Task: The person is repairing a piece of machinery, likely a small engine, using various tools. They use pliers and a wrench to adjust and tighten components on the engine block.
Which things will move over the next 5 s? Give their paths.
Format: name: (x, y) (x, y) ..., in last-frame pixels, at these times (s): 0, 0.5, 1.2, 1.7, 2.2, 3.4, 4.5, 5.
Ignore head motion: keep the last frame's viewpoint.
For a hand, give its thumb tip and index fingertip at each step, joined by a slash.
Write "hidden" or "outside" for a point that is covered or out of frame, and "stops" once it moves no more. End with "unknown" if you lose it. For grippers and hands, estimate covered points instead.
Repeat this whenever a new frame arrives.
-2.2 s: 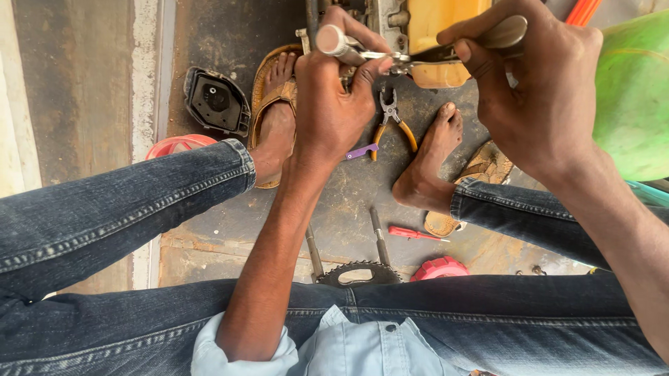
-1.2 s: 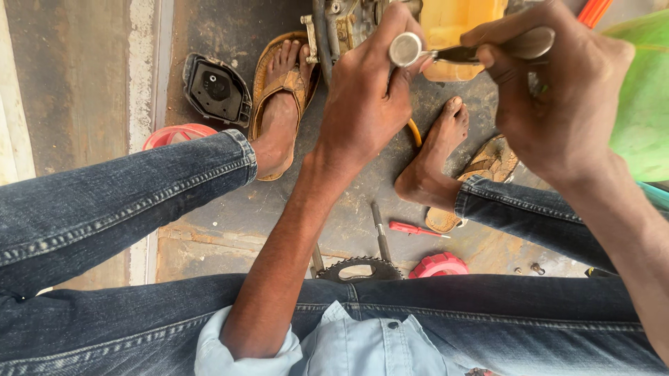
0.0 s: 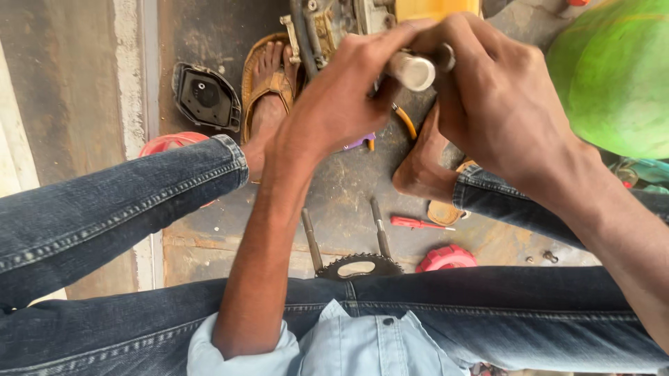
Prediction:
silver locking pliers: (412, 70) (356, 81) (330, 67) (347, 75) (357, 77) (309, 63) (341, 181) (354, 177)
dark steel gripping tool: (443, 56) (434, 50) (416, 56) (427, 70) (416, 79) (432, 45) hidden hidden
small purple-handled blade: (359, 142) (359, 142) (359, 142) (359, 142) (359, 142) hidden (358, 121) (394, 70)
left hand: (397, 80)/(435, 20) (375, 79)/(404, 40) (361, 70)/(398, 38) (373, 70)/(404, 40) (370, 71)/(406, 42) (347, 101)/(386, 60) (382, 177)/(379, 159) (370, 105)/(366, 94)
right hand: (446, 69)/(438, 46) (435, 51)/(429, 51) (423, 56)/(414, 59) (423, 65)/(417, 71) (412, 73)/(411, 76) (467, 40)/(454, 13) (384, 146)/(376, 115) (412, 76)/(418, 80)

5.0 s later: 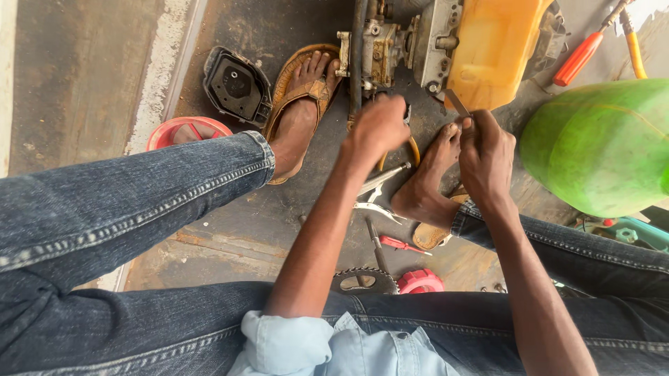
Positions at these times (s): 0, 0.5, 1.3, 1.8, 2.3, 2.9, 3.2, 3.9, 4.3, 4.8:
small purple-handled blade: (459, 108) (454, 95) (444, 91) (450, 90) (454, 95) (453, 97) (452, 97) (456, 103) (458, 104) (469, 105)
left hand: (399, 130)/(395, 120) (400, 80)/(399, 79) (413, 65)/(419, 35) (408, 67)/(423, 40) (408, 66)/(423, 40) (412, 62)/(427, 41) (420, 58)/(423, 61) (441, 84)/(438, 75) (439, 81)/(438, 69) (437, 86)/(439, 63)
right hand: (465, 115)/(465, 119) (466, 100)/(465, 105) (448, 102)/(450, 115) (451, 99)/(457, 117) (452, 99)/(456, 117) (448, 101)/(448, 122) (447, 95)/(448, 113) (447, 98)/(447, 114) (448, 101)/(446, 115) (454, 105)/(456, 116)

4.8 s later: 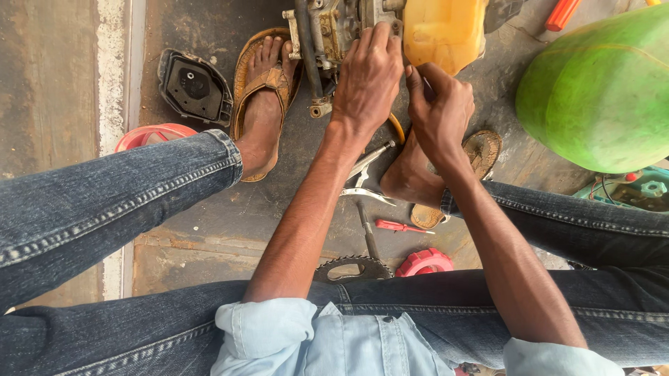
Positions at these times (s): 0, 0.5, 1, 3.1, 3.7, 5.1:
small purple-handled blade: (408, 65) (430, 67) (437, 66) hidden (402, 71) hidden
left hand: (394, 52)/(391, 26) (391, 51)/(386, 35) (387, 58)/(386, 45) (368, 63)/(364, 53) (372, 61)/(370, 49) (330, 23)/(327, 17)
right hand: (411, 69)/(417, 81) (435, 73)/(436, 88) (442, 74)/(442, 87) (430, 99)/(425, 96) (409, 83)/(410, 90) (385, 61)/(386, 72)

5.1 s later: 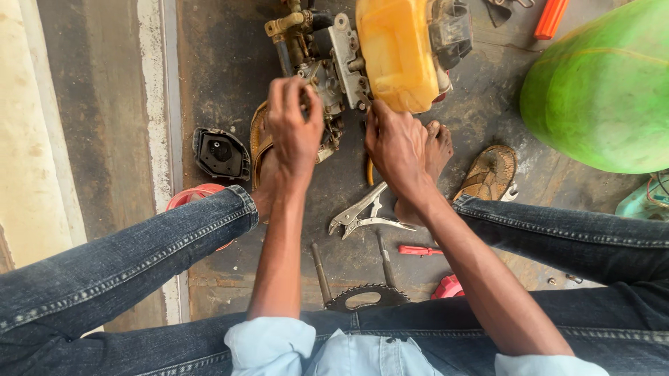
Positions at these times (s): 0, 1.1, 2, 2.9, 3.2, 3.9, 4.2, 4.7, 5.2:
small purple-handled blade: hidden (370, 103) (372, 107) (373, 108) (369, 111) (365, 121) stops
left hand: (316, 87)/(314, 83) (339, 109)/(336, 106) (335, 107)/(341, 87) (329, 93)/(333, 86) (315, 92)/(318, 84) (318, 85)/(315, 73) (319, 86)/(317, 77) (312, 81)/(310, 77) (313, 80)/(312, 78)
right hand: (371, 109)/(377, 118) (378, 113)/(383, 119) (379, 109)/(385, 109) (377, 110)/(388, 126) (371, 115)/(378, 127) (365, 130)/(371, 136) (357, 129)/(360, 129) (355, 121)/(362, 134) (352, 120)/(356, 134)

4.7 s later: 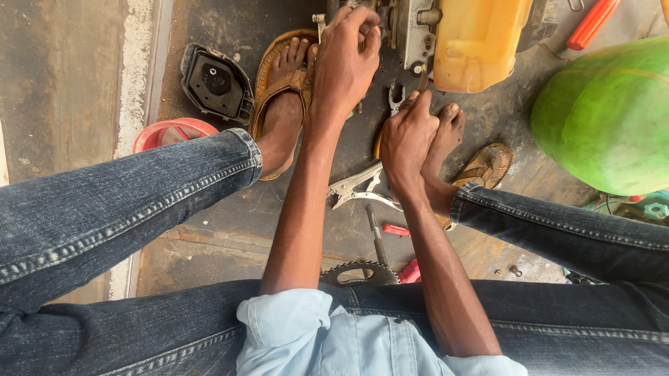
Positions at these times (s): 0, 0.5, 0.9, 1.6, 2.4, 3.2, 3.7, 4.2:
small purple-handled blade: (422, 84) (420, 87) (421, 88) (426, 93) (427, 95) (415, 110) (433, 114) (455, 111)
left hand: (381, 21)/(378, 15) (385, 21)/(383, 17) (390, 11)/(388, 6) (408, 22)/(407, 18) (409, 27)/(411, 18) (446, 79)/(435, 53) (438, 80)/(448, 58) (457, 84)/(466, 61)
right hand: (412, 85)/(411, 102) (411, 83)/(405, 100) (412, 80)/(409, 98) (419, 85)/(410, 101) (418, 92)/(407, 105) (404, 106)/(408, 113) (428, 105)/(425, 117) (465, 71)/(450, 87)

